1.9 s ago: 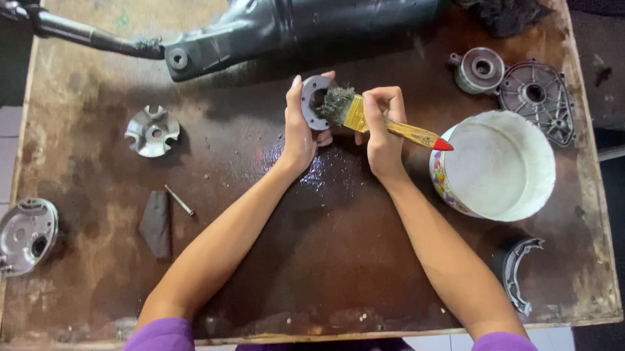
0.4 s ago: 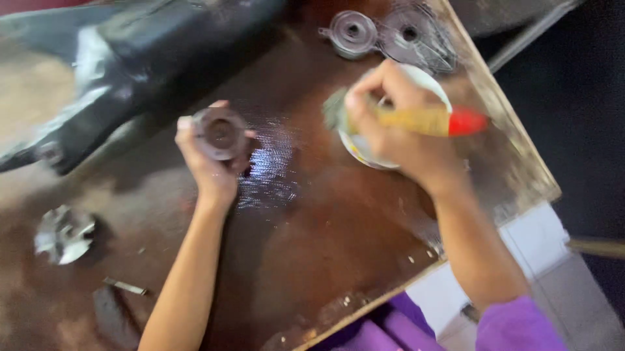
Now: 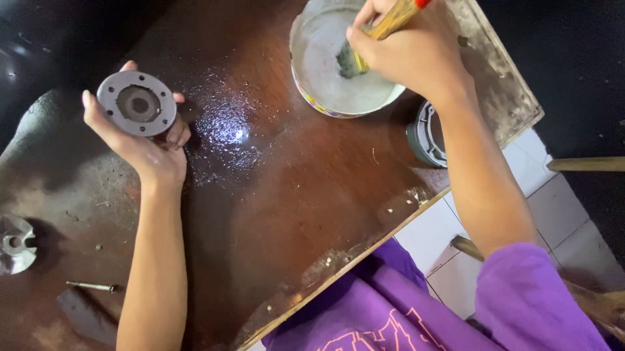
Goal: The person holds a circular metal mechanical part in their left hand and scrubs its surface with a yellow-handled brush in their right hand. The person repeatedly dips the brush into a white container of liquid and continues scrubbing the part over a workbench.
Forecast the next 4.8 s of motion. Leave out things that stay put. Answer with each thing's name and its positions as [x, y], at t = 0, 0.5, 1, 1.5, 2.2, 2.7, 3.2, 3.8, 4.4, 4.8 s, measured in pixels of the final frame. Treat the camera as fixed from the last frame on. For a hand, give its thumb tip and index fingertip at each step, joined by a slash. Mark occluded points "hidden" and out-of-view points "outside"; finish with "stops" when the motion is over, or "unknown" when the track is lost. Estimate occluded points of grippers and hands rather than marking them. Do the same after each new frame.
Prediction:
round metal part with holes: [138, 103] [140, 97] [148, 93] [145, 94] [146, 98] [133, 99] [139, 99] [134, 94] [143, 100] [143, 95]
yellow-handled brush with red tip: [383, 29] [178, 73] [213, 74] [218, 92] [219, 97] [219, 105] [223, 95] [214, 72] [211, 100] [212, 82]
left hand: [81, 98]/[142, 66] [77, 91]/[137, 60] [92, 85]/[147, 55] [87, 85]/[140, 49] [88, 94]/[139, 60] [70, 91]/[123, 54] [75, 91]/[130, 56] [76, 88]/[128, 55] [82, 89]/[136, 56] [82, 87]/[139, 57]
right hand: [347, 31]/[360, 32] [110, 65]/[122, 61] [165, 45]/[164, 41] [173, 61]/[175, 61] [175, 74]/[180, 77] [171, 94]/[181, 94] [177, 92]/[182, 96] [178, 49]/[180, 54] [168, 85]/[170, 76] [178, 59]/[174, 47]

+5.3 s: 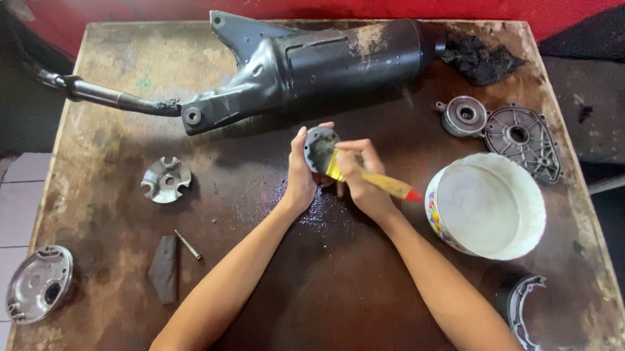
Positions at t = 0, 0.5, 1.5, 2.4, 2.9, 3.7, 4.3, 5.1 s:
yellow-handled brush with red tip: [365, 175] [372, 176] [379, 170] [364, 175] [363, 172] [375, 160] [359, 177] [358, 178]
left hand: [300, 131]/[332, 127] [305, 131]/[336, 127] [300, 132]/[331, 124] [296, 136]/[324, 117] stops
right hand: [350, 149]/[349, 142] [351, 154]/[348, 155] [351, 156]/[351, 155] [337, 164]/[335, 156] [338, 160]/[336, 150] [359, 142]/[354, 136] [349, 153]/[345, 141] [334, 161]/[330, 151]

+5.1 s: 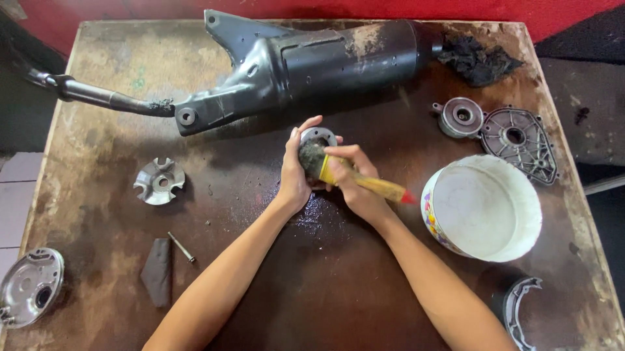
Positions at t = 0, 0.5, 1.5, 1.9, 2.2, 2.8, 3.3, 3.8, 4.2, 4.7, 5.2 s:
yellow-handled brush with red tip: [355, 178] [379, 173] [378, 164] [364, 172] [365, 184] [371, 167] [374, 169] [370, 165] [367, 177] [369, 179] [356, 183]
left hand: [295, 128]/[320, 116] [291, 130]/[314, 110] [295, 132]/[320, 118] [293, 130]/[315, 111] [299, 130]/[303, 123] [297, 127]/[316, 121] [299, 130]/[325, 121] [305, 132]/[333, 123] [300, 131]/[328, 122] [288, 127]/[320, 121] [289, 129]/[319, 121]
right hand: [331, 161]/[327, 151] [352, 157]/[345, 155] [355, 147]/[353, 145] [339, 161]/[337, 153] [338, 170]/[335, 165] [358, 148]/[358, 142] [361, 146]/[358, 138] [353, 147]/[348, 142] [345, 161]/[340, 158] [342, 165]/[340, 163] [335, 166]/[335, 160]

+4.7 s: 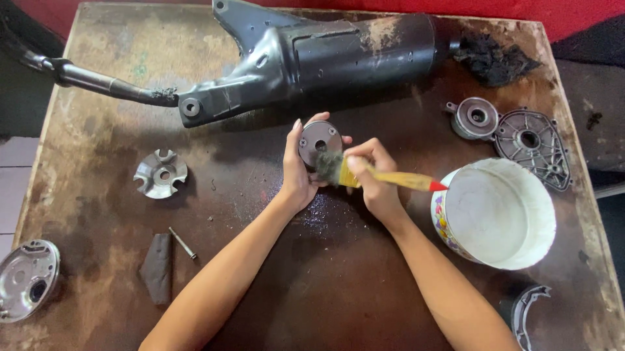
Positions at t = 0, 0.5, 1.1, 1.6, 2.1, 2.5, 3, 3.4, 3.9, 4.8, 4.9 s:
yellow-handled brush with red tip: [379, 175] [366, 179] [381, 163] [367, 174] [371, 174] [381, 171] [380, 173] [378, 167] [376, 171] [378, 181] [386, 165]
left hand: [296, 119]/[330, 114] [297, 121]/[329, 114] [304, 126]/[332, 115] [306, 127]/[332, 114] [308, 125]/[334, 115] [300, 123]/[329, 112] [306, 123]/[335, 114] [310, 126]/[337, 115] [314, 127]/[340, 109] [313, 126]/[340, 114] [310, 123]/[337, 112]
right hand: [351, 160]/[349, 158] [344, 161]/[344, 155] [348, 151]/[349, 145] [333, 163]/[333, 157] [340, 162]/[338, 156] [370, 145]/[365, 142] [367, 146]/[364, 141] [348, 154]/[345, 149] [349, 155]/[345, 148] [365, 152]/[362, 144] [367, 147]/[360, 140]

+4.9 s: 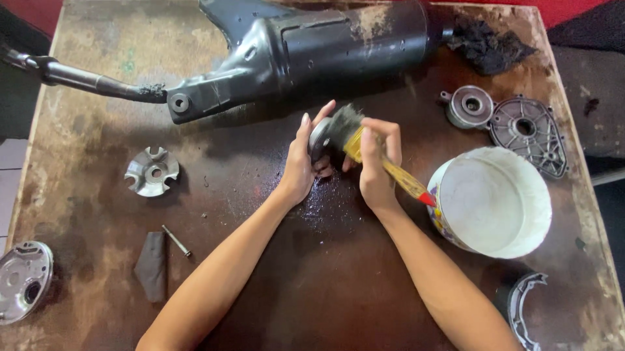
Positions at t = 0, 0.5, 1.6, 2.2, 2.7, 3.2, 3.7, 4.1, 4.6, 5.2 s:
round metal part with holes: [322, 139] [314, 134] [306, 135] [311, 135] [321, 140] [318, 142] [320, 142] [317, 136] [319, 142] [315, 136]
yellow-handled brush with red tip: [381, 159] [377, 156] [380, 167] [380, 164] [374, 163] [362, 175] [368, 174] [370, 163] [370, 167] [377, 163]
left hand: [302, 117]/[331, 106] [278, 118]/[313, 99] [275, 117]/[313, 107] [281, 117]/[314, 107] [297, 120]/[327, 105] [296, 119]/[324, 103] [303, 121]/[326, 104] [302, 119]/[324, 105] [302, 120]/[327, 109] [291, 112]/[324, 104]
right hand: [361, 141]/[354, 134] [351, 143]/[348, 140] [368, 140]/[364, 133] [343, 152]/[340, 148] [340, 155]/[339, 147] [331, 166]/[330, 157] [346, 151]/[349, 138] [340, 149]/[339, 142] [333, 160]/[331, 158] [356, 140]/[354, 134]

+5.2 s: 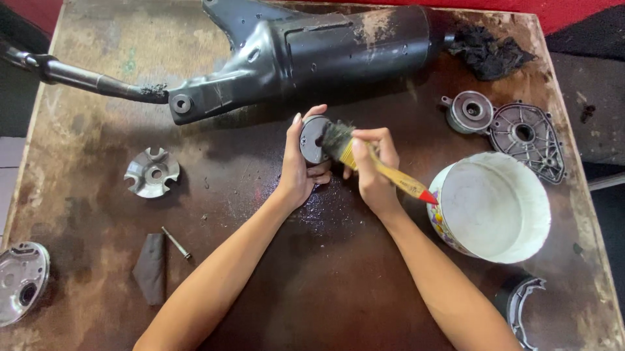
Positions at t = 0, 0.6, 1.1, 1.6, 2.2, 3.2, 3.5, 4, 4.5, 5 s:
round metal part with holes: [317, 139] [319, 144] [319, 146] [322, 151] [315, 138] [317, 141] [324, 141] [312, 141] [328, 147] [321, 147]
yellow-handled brush with red tip: [379, 167] [368, 174] [362, 176] [362, 178] [377, 161] [376, 169] [371, 178] [378, 180] [364, 182] [367, 173]
left hand: [294, 115]/[326, 107] [297, 119]/[327, 109] [301, 125]/[325, 109] [307, 129]/[330, 112] [287, 119]/[324, 106] [313, 126]/[326, 113] [322, 130]/[326, 116] [310, 124]/[312, 121] [310, 120]/[327, 105] [298, 117]/[325, 103]
right hand: [358, 144]/[357, 138] [335, 163]/[334, 159] [329, 166]/[327, 156] [331, 165]/[329, 155] [351, 145]/[346, 140] [356, 151]/[357, 142] [356, 153]/[353, 142] [362, 153]/[366, 143] [334, 164]/[332, 155] [337, 155]/[340, 148]

